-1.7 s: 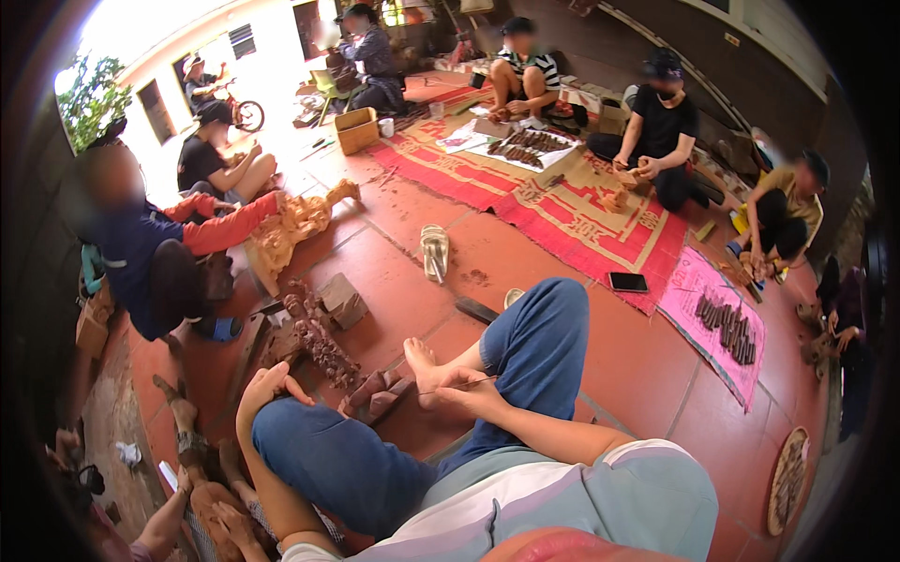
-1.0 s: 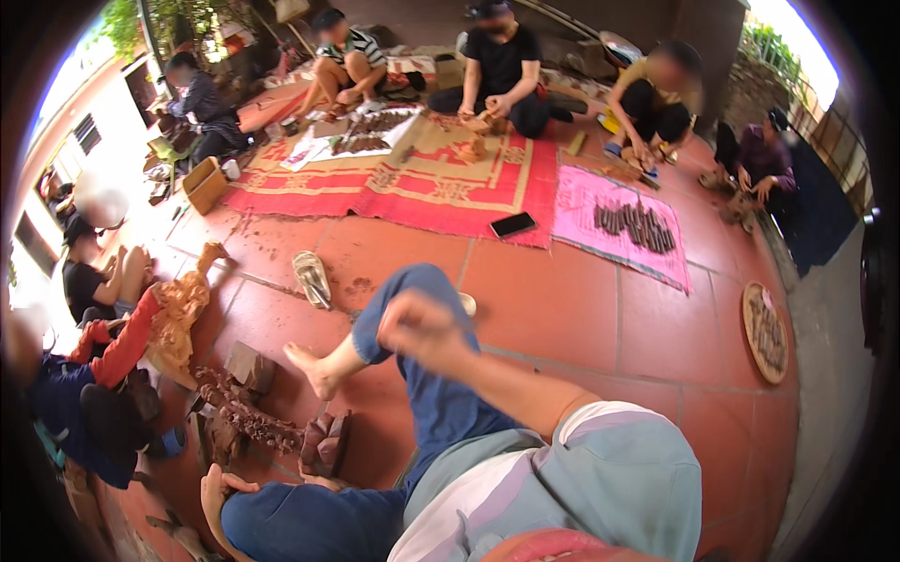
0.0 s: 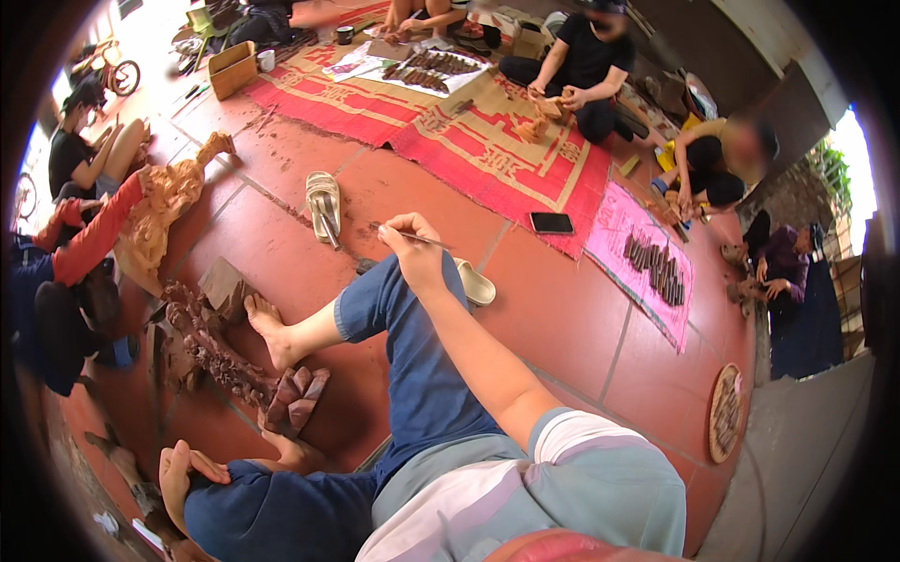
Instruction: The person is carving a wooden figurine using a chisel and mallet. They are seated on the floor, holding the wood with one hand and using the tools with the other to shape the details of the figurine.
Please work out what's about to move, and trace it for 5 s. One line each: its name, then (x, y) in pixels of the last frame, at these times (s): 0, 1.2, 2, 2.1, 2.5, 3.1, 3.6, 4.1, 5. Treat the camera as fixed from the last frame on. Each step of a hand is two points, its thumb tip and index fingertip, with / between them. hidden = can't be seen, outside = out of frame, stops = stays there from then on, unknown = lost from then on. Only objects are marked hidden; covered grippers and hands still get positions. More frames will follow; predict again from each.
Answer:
flat steel carving chisel: (418, 237) (407, 243) (468, 237) (468, 235) (464, 238) (539, 175) (670, 240) (587, 223) (522, 222)
left hand: (174, 437)/(212, 478) (189, 416)/(223, 456) (169, 425)/(216, 436) (166, 422)/(211, 439) (169, 419)/(208, 442) (167, 421)/(193, 439) (187, 424)/(210, 438) (328, 407)/(332, 384) (324, 409)/(332, 387)
right hand: (383, 229)/(389, 230) (382, 238)/(388, 238) (445, 219)/(449, 220) (446, 220)/(449, 222) (440, 224)/(445, 226) (520, 152)/(523, 143) (673, 250)/(680, 216) (593, 229)/(582, 196) (524, 218)/(507, 195)

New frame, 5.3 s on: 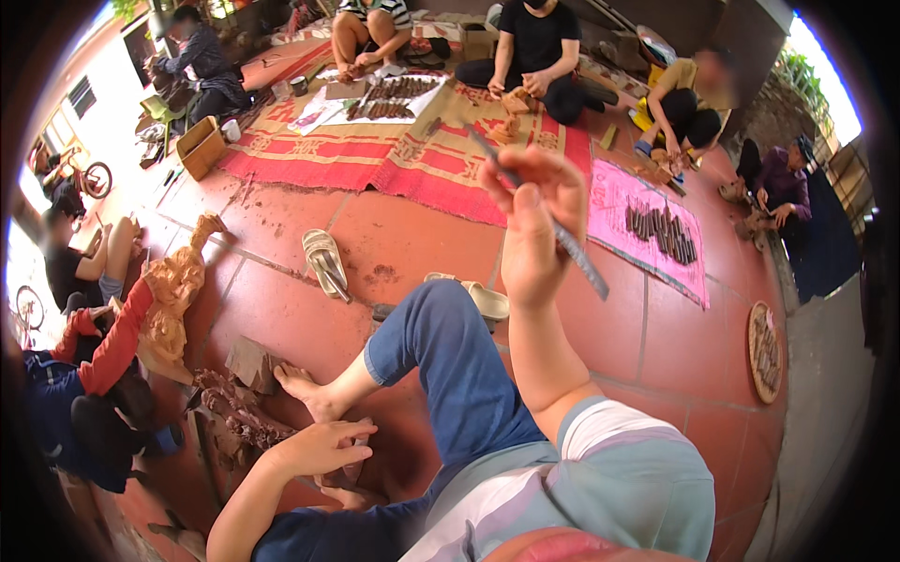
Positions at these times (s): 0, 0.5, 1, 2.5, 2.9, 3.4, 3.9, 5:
flat steel carving chisel: (537, 208) (403, 344) (374, 386) (379, 387) (424, 315) (411, 306) (414, 308) (428, 286)
left hand: (370, 457)/(374, 429) (369, 449)/(373, 424) (377, 480)/(382, 450) (374, 461)/(384, 440) (374, 471)/(383, 439) (365, 458)/(376, 428) (373, 462)/(381, 434) (364, 467)/(368, 443)
right hand: (523, 188)/(531, 150) (374, 348)/(367, 332) (358, 394)/(352, 387) (358, 399)/(354, 396) (382, 303)/(392, 259) (387, 298)/(375, 296) (400, 297)/(388, 309) (394, 283)/(391, 279)

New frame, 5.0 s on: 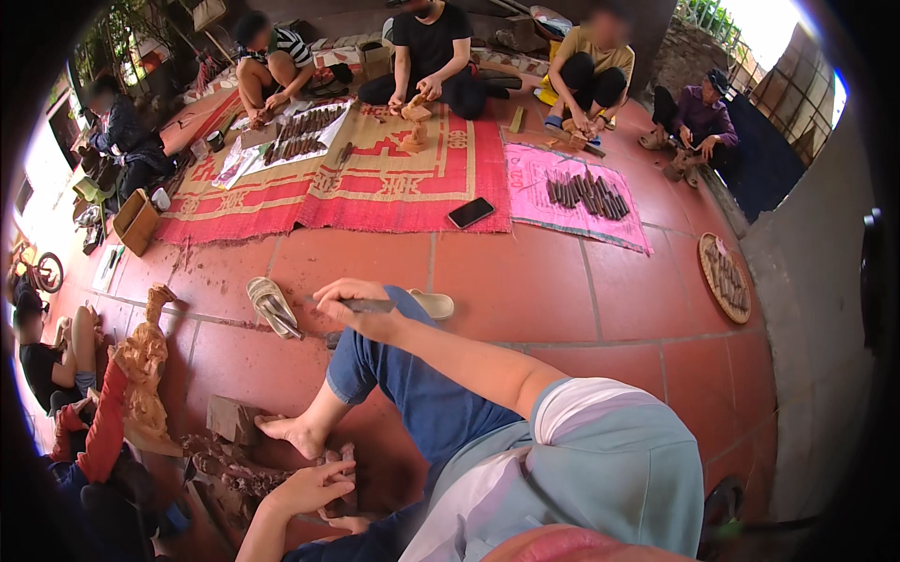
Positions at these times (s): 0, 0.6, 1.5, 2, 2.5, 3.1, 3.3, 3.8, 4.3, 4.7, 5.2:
flat steel carving chisel: (354, 303) (371, 291) (375, 289) (367, 285) (370, 294) (373, 290) (372, 291) (370, 291) (370, 294) (377, 291) (369, 287)
left hand: (351, 489)/(349, 466) (360, 490)/(365, 467) (357, 470)/(356, 448) (328, 439)/(355, 425) (174, 423)/(106, 387) (334, 448)/(357, 430) (337, 450)/(360, 434) (346, 452)/(368, 437) (99, 274)/(94, 271) (137, 267)/(129, 254) (187, 286)/(170, 252)
right hand: (323, 309)/(321, 306) (345, 289)/(342, 291) (352, 284)/(347, 289) (343, 282)/(340, 285) (347, 292)/(345, 297) (348, 287)/(345, 291) (350, 289)/(345, 292) (349, 288)/(345, 292) (348, 292)/(344, 298) (352, 287)/(348, 291) (347, 284)/(343, 288)

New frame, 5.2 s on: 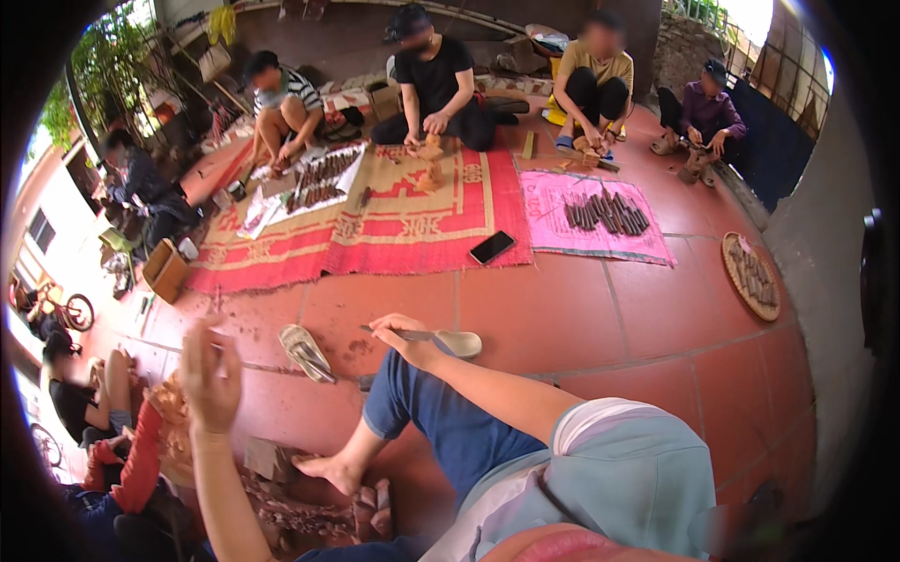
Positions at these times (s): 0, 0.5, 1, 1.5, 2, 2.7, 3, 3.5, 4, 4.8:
flat steel carving chisel: (401, 333) (407, 334) (408, 337) (407, 332) (406, 334) (505, 204) (352, 332) (383, 436) (393, 447) (390, 460)
left hand: (226, 344)/(207, 317) (361, 481)/(374, 472) (292, 411)/(296, 413) (331, 404)/(332, 394) (354, 443)/(356, 447) (325, 430)/(325, 449) (357, 453)/(358, 457) (384, 508)/(387, 499) (379, 500)/(383, 491) (390, 505)/(395, 497)
right hand: (379, 332)/(376, 335) (385, 335)/(383, 337) (387, 336)/(386, 341) (383, 333)/(378, 336) (383, 333)/(380, 335) (545, 204)/(512, 202) (325, 335)/(314, 344) (363, 436)/(372, 452) (384, 466)/(379, 462) (381, 475)/(383, 471)

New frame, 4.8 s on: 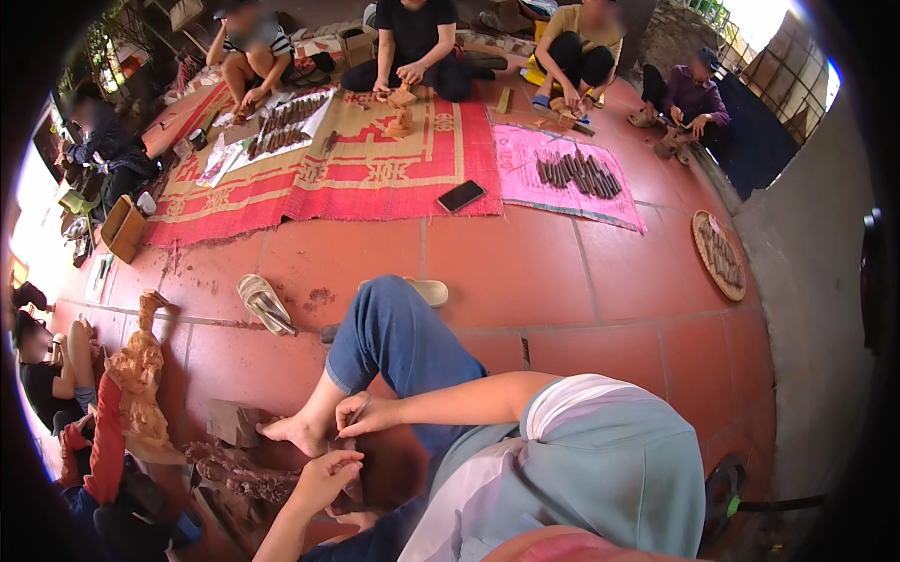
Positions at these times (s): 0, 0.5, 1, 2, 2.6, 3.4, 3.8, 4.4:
flat steel carving chisel: (352, 419) (353, 425) (353, 427) (298, 449) (282, 461) (283, 472) (285, 480) (275, 490)
left hand: (356, 469)/(360, 459) (356, 471)/(357, 461) (344, 466)/(344, 461) (271, 513)/(271, 515) (313, 489)/(295, 497) (320, 486)/(297, 493) (320, 486)/(295, 495) (265, 489)/(256, 483)
right hand: (343, 436)/(345, 430) (343, 441)/(343, 433) (347, 438)/(349, 431) (291, 461)/(286, 458) (272, 470)/(270, 467) (271, 478)/(264, 475) (273, 483)/(268, 480) (266, 496)/(262, 491)

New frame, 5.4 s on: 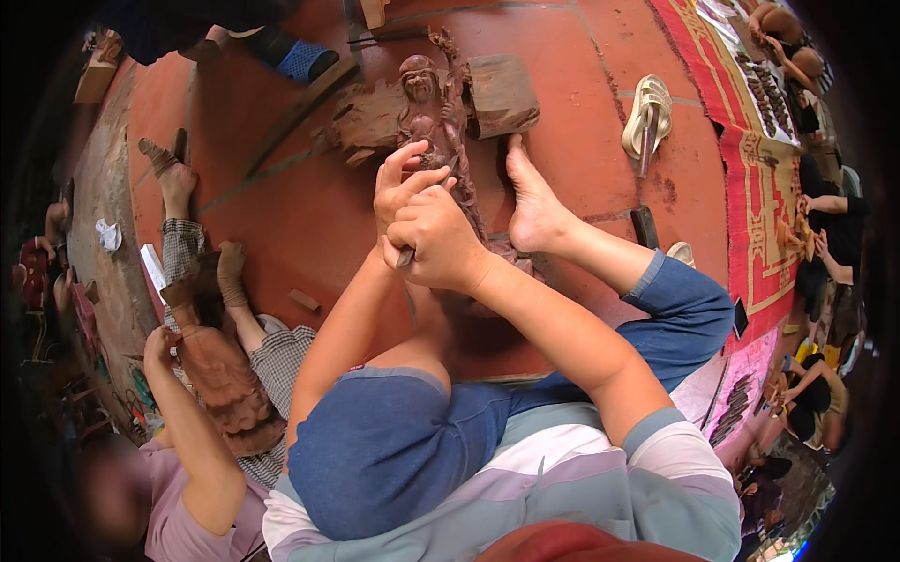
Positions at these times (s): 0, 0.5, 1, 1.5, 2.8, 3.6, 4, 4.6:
flat steel carving chisel: (413, 242) (419, 242) (411, 240) (403, 235) (420, 232) (408, 249) (395, 254) (409, 255)
right hand: (391, 243)/(406, 249) (400, 242)/(412, 248) (397, 243)/(406, 243) (393, 240)/(403, 238) (396, 235)/(415, 239) (396, 246)/(407, 246) (398, 254)/(402, 243) (406, 262)/(404, 247)

